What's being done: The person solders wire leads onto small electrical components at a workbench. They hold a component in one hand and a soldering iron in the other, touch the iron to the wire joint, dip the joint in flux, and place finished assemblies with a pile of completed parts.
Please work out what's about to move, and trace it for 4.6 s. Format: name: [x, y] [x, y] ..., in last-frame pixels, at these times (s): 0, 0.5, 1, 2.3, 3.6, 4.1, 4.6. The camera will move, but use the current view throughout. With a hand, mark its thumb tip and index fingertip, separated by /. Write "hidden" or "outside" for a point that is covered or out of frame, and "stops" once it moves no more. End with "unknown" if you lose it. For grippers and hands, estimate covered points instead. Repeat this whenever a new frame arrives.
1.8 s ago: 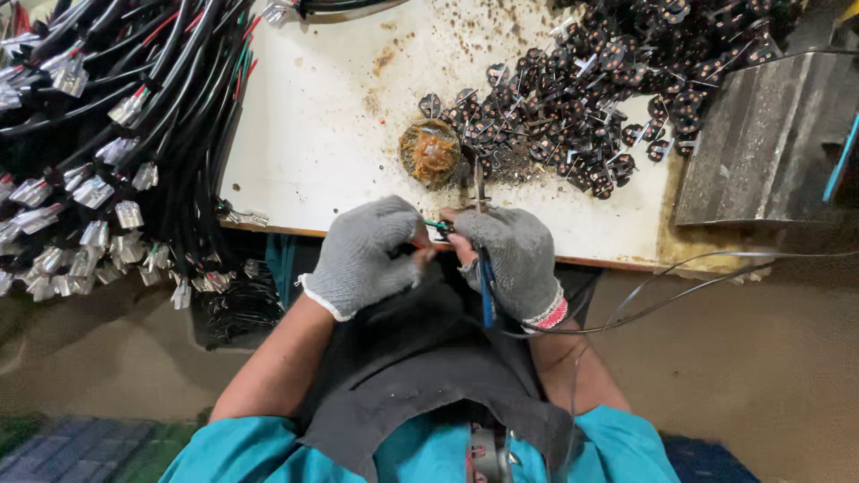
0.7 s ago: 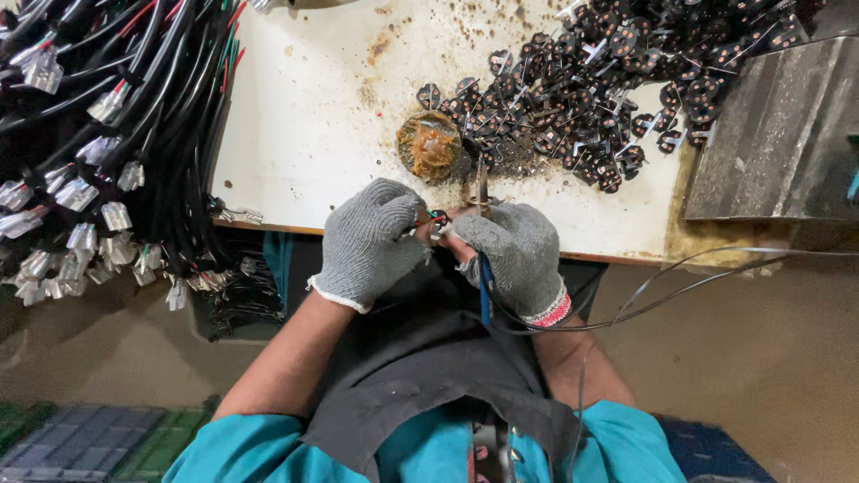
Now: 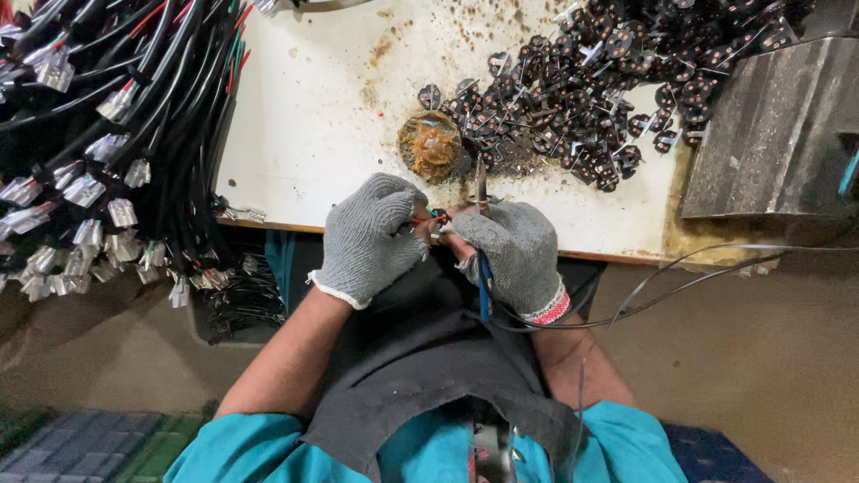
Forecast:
blue-handled soldering iron: [483, 260] [494, 277] [495, 286] [490, 286] [496, 261] [502, 185] [506, 253]
left hand: [427, 226]/[419, 213] [429, 226]/[418, 215] [425, 220]/[415, 213] [424, 219]/[411, 216] [421, 220]/[410, 213] [420, 226]/[407, 216] [413, 236]/[397, 227]
right hand: [452, 232]/[452, 217] [450, 276]/[466, 230] [465, 267]/[465, 247] [465, 269]/[462, 253] [464, 254]/[480, 228] [471, 171]/[497, 133] [468, 250]/[471, 184]

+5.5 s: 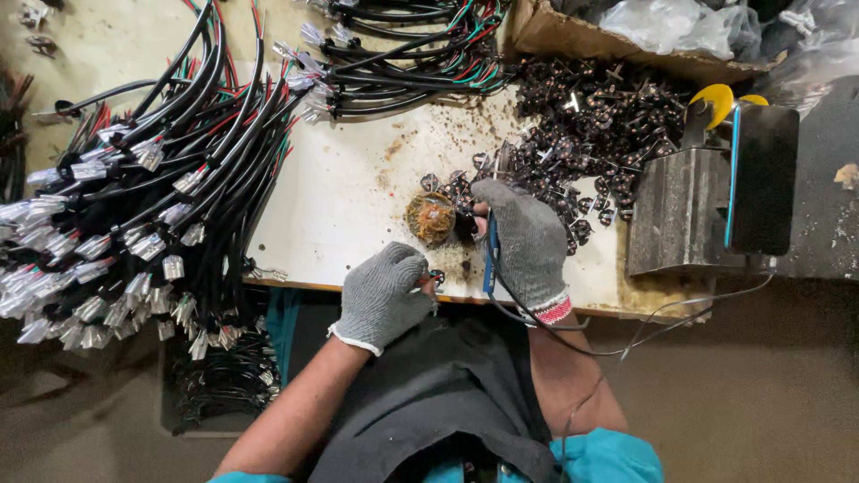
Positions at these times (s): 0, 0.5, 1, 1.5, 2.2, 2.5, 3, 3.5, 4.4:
blue-handled soldering iron: [493, 231] [512, 275] [517, 276] [522, 278] [499, 289] [501, 277] [495, 262] [486, 274] [484, 275]
black cable with round component attached: [428, 279] [429, 280] [389, 307] [411, 121] [398, 120] stops
left hand: [432, 285]/[419, 280] [431, 283]/[422, 273] [395, 309]/[399, 297] [477, 184]/[476, 145] [444, 301]/[440, 283] [436, 296]/[436, 281] [424, 276]/[424, 258] [439, 282]/[444, 261] [253, 260]/[228, 261]
right hand: [475, 218]/[482, 188] [489, 254]/[502, 236] [491, 255]/[497, 247] [489, 260]/[504, 251] [458, 279]/[467, 273] [454, 284]/[486, 260] [472, 249]/[487, 233] [451, 266]/[469, 254] [449, 261]/[468, 247]

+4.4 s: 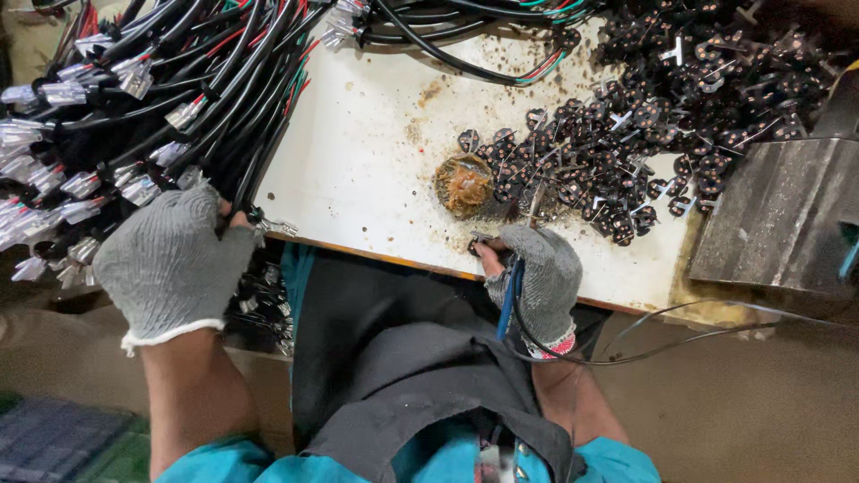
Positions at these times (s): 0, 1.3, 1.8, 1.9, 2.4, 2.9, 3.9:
blue-handled soldering iron: [518, 271] [548, 333] [550, 321] [562, 315] [549, 319] [540, 322] [547, 281]
black cable with red and green leads: [244, 195] [466, 309] [456, 307] [453, 300] [451, 295] [450, 301] [414, 220]
left hand: [250, 223]/[220, 224] [464, 322]/[457, 305] [469, 316]/[466, 306] [467, 306]/[463, 299] [468, 304]/[460, 291] [465, 316]/[457, 298] [440, 224]/[424, 227]
right hand: [479, 246]/[505, 235] [484, 318]/[497, 313] [489, 305]/[500, 304] [496, 304]/[506, 297] [481, 311]/[531, 289] [479, 308]/[499, 304] [507, 255]/[525, 255]

